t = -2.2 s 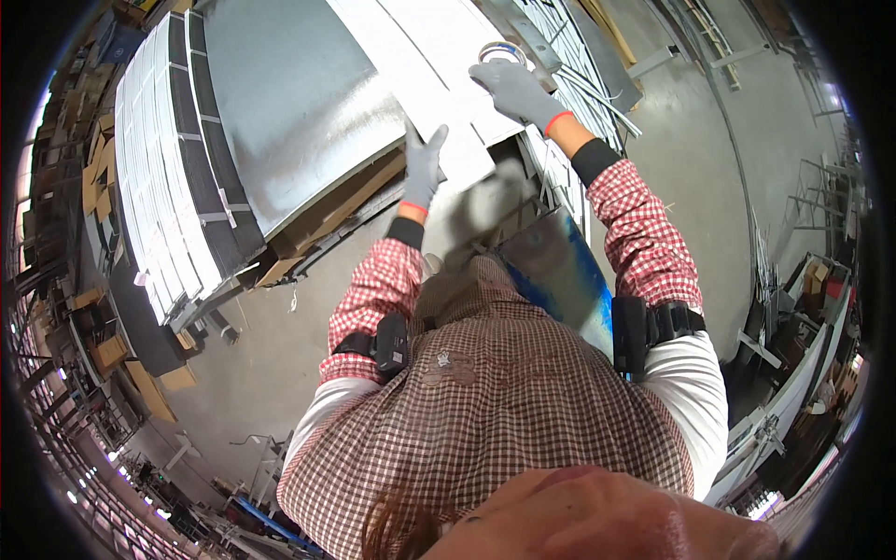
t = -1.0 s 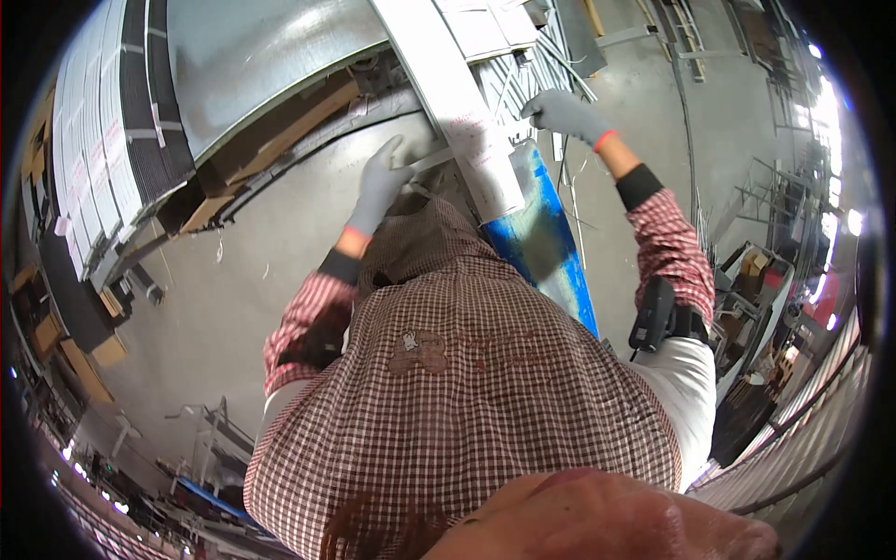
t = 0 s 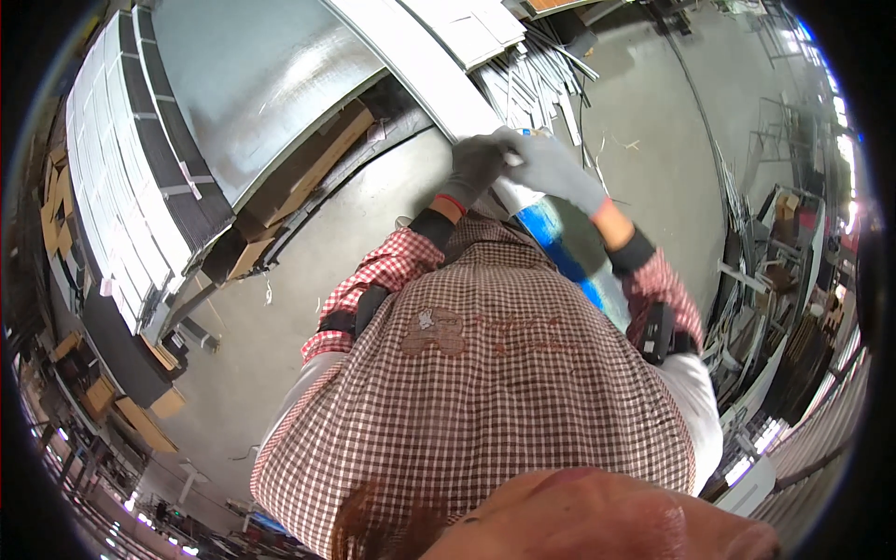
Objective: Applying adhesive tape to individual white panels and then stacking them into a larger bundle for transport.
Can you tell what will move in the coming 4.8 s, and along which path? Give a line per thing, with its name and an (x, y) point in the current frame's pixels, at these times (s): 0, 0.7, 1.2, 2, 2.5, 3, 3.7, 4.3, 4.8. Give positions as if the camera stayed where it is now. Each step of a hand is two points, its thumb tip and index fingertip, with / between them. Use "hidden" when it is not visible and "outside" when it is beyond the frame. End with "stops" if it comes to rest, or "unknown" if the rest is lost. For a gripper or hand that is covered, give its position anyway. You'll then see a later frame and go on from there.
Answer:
roll of adhesive tape: (511, 154) (469, 181) (437, 203) (536, 135) hidden hidden hidden (460, 187) (523, 135)
bundle of long white panels: (437, 84) (452, 101) (465, 112) (471, 108) (479, 116) (486, 122) (501, 140) (506, 159) (534, 190)
left hand: (509, 154)/(503, 145) (493, 147)/(487, 137) (460, 194)/(447, 161) (526, 165)/(526, 151) (531, 151)/(515, 131) (514, 171)/(508, 147) (493, 162)/(491, 154) (457, 192)/(465, 184) (526, 151)/(513, 136)
right hand: (519, 152)/(515, 121) (523, 139)/(520, 136) (547, 143)/(530, 143) (516, 166)/(526, 130) (537, 133)/(530, 132) (540, 148)/(538, 144) (511, 143)/(505, 140) (495, 174)/(507, 134) (525, 140)/(525, 129)

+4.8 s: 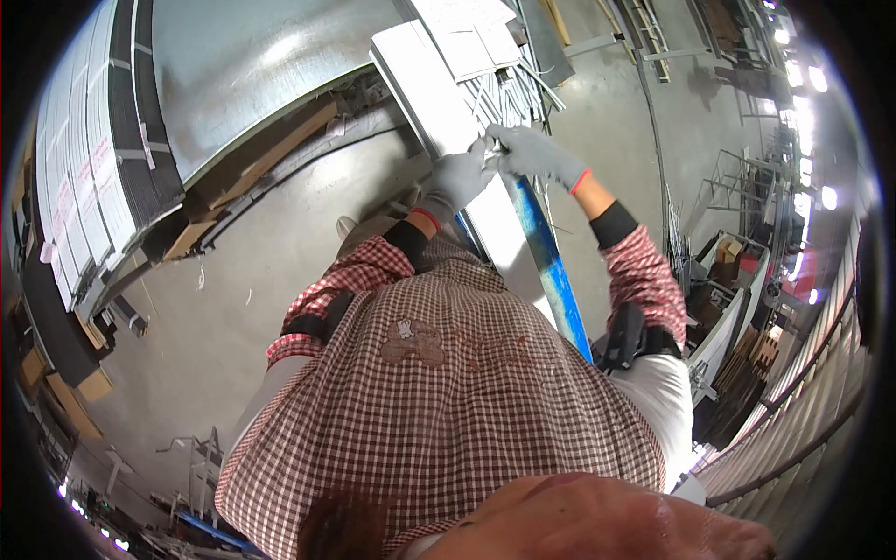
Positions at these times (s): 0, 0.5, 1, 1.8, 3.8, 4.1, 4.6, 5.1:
roll of adhesive tape: (490, 154) (482, 164) (471, 178) (419, 171) hidden (259, 295) (282, 220) (492, 37)
bundle of long white panels: (490, 210) (482, 189) (503, 237) (497, 236) (198, 36) (145, 60) (154, 57) (154, 57)
bundle of long white panels: (458, 35) (458, 35) (458, 35) (458, 35) (458, 35) (458, 35) (458, 35) outside
left hand: (489, 170)/(479, 153) (459, 144)/(435, 148) (452, 190)/(438, 148) (426, 187)/(429, 173) (248, 230)/(248, 228) (261, 287)/(265, 287) (291, 214)/(291, 219) (414, 28)/(390, 41)
right hand: (493, 160)/(495, 149) (493, 133)/(490, 129) (497, 184)/(480, 174) (459, 188)/(482, 136) (248, 65)/(267, 46) (178, 78)/(199, 61) (267, 125)/(264, 118) (498, 31)/(492, 36)

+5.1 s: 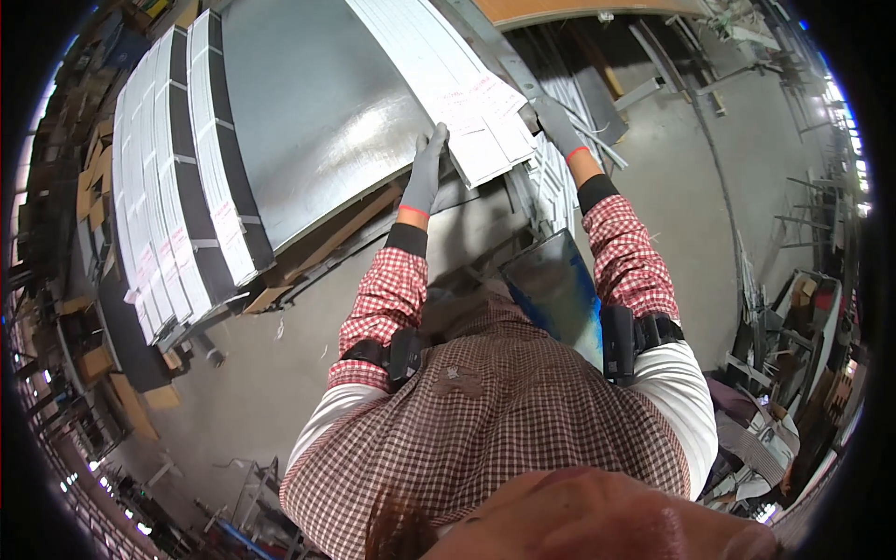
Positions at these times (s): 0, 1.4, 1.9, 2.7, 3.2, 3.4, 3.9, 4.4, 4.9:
roll of adhesive tape: (529, 116) hidden (588, 213) (497, 248) (436, 271) (529, 231) hidden hidden hidden
bundle of long white panels: (427, 70) (439, 137) (455, 157) (473, 166) (448, 143) (443, 157) (457, 167) (457, 155) (454, 212)
left hand: (440, 129)/(428, 136) (497, 249)/(479, 231) (506, 244)/(477, 233) (479, 252)/(485, 240) (444, 268)/(458, 256) (508, 253)/(511, 240) (519, 254)/(514, 229) (490, 233)/(486, 218) (499, 307)/(493, 269)
right hand: (533, 108)/(529, 114) (547, 153)/(546, 145) (567, 224)/(567, 221) (517, 231)/(511, 218) (484, 266)/(505, 225) (504, 261)/(517, 228) (520, 226)/(524, 223) (536, 211)/(536, 208) (492, 332)/(465, 310)

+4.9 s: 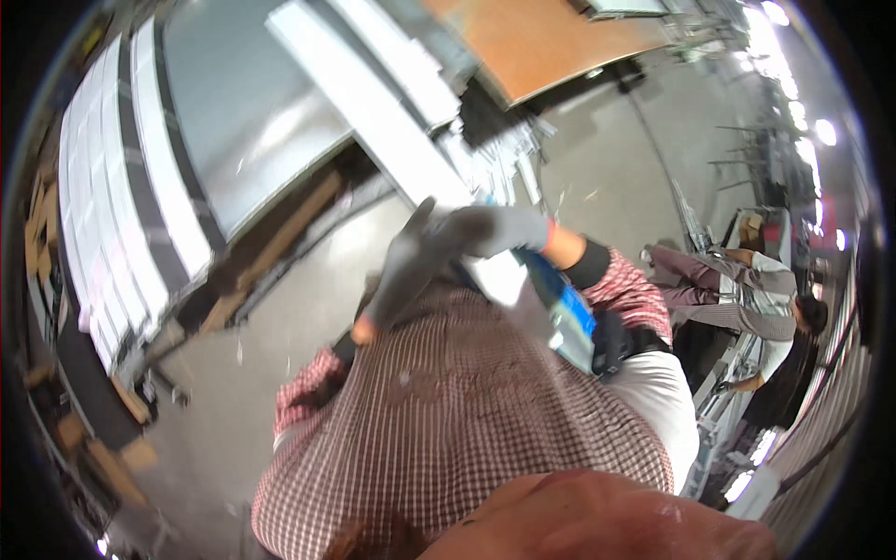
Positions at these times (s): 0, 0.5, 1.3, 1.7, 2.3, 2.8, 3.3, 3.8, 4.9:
roll of adhesive tape: hidden hidden hidden hidden (401, 261) (442, 226) (482, 194) hidden hidden
bundle of long white panels: (406, 154) (401, 158) (421, 163) (430, 178) (442, 204) (444, 208) (471, 233) (452, 209) (506, 251)
left hand: (466, 231)/(450, 208) (428, 232)/(434, 227) (475, 208)/(463, 197) (449, 196)/(432, 178) (411, 257)/(394, 225) (433, 239)/(436, 230) (468, 208)/(464, 196) (437, 182)/(430, 171) (450, 240)/(445, 223)
right hand: (465, 258)/(434, 241) (444, 193)/(450, 195) (470, 200)/(469, 196) (470, 167)/(467, 167) (489, 184)/(474, 178) (449, 198)/(459, 162) (477, 204)/(473, 179) (470, 172)/(470, 171) (458, 198)/(454, 197)

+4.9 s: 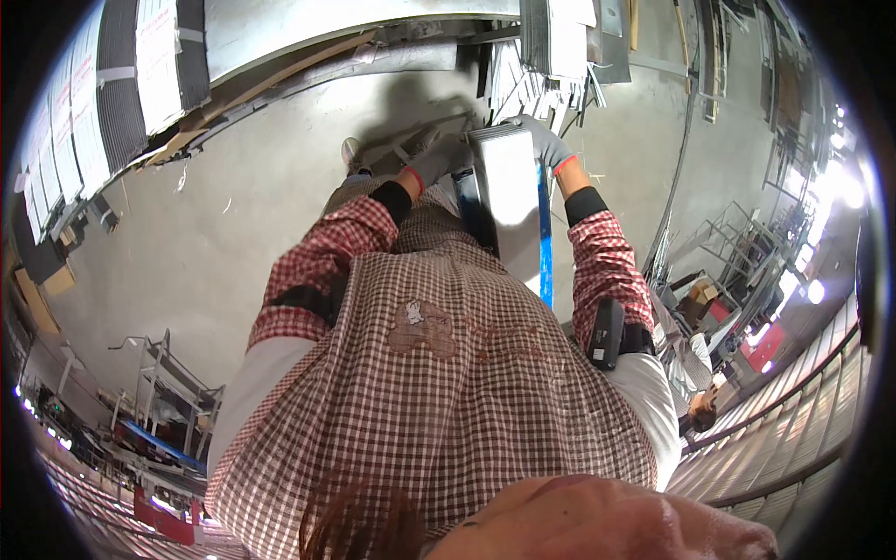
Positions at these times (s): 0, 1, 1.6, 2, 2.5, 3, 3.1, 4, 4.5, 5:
roll of adhesive tape: hidden hidden hidden hidden (251, 215) (363, 75) (383, 74) (554, 95) (565, 166) (583, 167)
bundle of long white panels: (512, 210) (517, 225) (514, 225) outside outside hidden hidden hidden hidden hidden
narrow bundle of white panels: (563, 35) (563, 35) (563, 35) (563, 35) (563, 35) (563, 35) (563, 35) outside (541, 33) (595, 66)
left hand: (463, 161)/(468, 142) (532, 164)/(529, 138) (480, 133)/(468, 102) outside (254, 205)/(260, 206) (368, 78)/(368, 71) (440, 46)/(434, 31) (542, 21)/(500, 22) (535, 110)/(516, 106) (574, 175)/(564, 129)
right hand: (507, 141)/(502, 136) (542, 158)/(538, 144) (532, 162)/(539, 145) (427, 157)/(432, 95) unknown

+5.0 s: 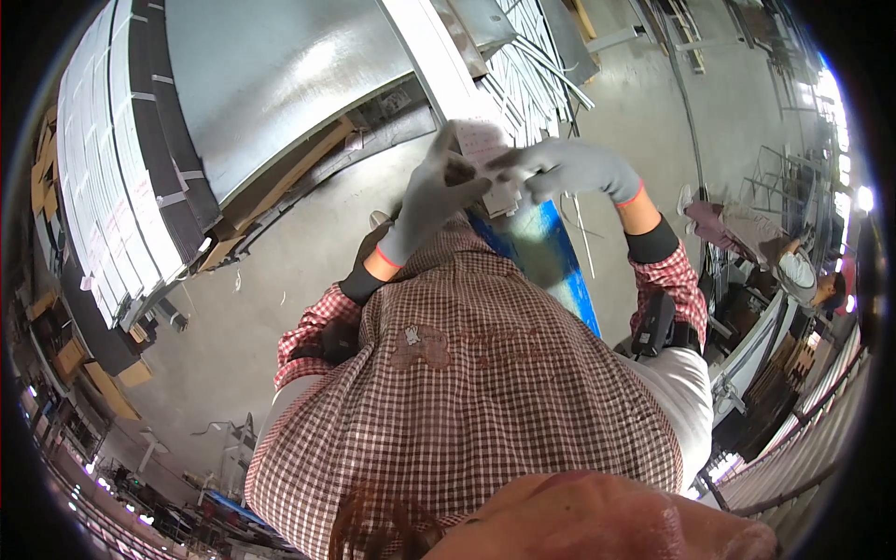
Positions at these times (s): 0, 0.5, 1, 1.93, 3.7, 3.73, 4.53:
roll of adhesive tape: (507, 171) (458, 174) (424, 178) hidden hidden hidden (509, 147)
narrow bundle of white panels: (448, 77) (448, 77) (455, 67) (429, 59) (528, 236) (514, 221) (521, 230)
left hand: (492, 183)/(474, 145) (458, 160)/(462, 148) (432, 170)/(448, 164) (501, 135)/(493, 135) (481, 188)/(478, 180) (477, 189)/(472, 182) (508, 163)/(500, 146)
right hand: (527, 190)/(498, 175) (495, 140)/(492, 137) (483, 177)/(509, 134) (541, 124)/(542, 121) (491, 163)/(508, 140) (487, 168)/(513, 132) (509, 143)/(509, 143)

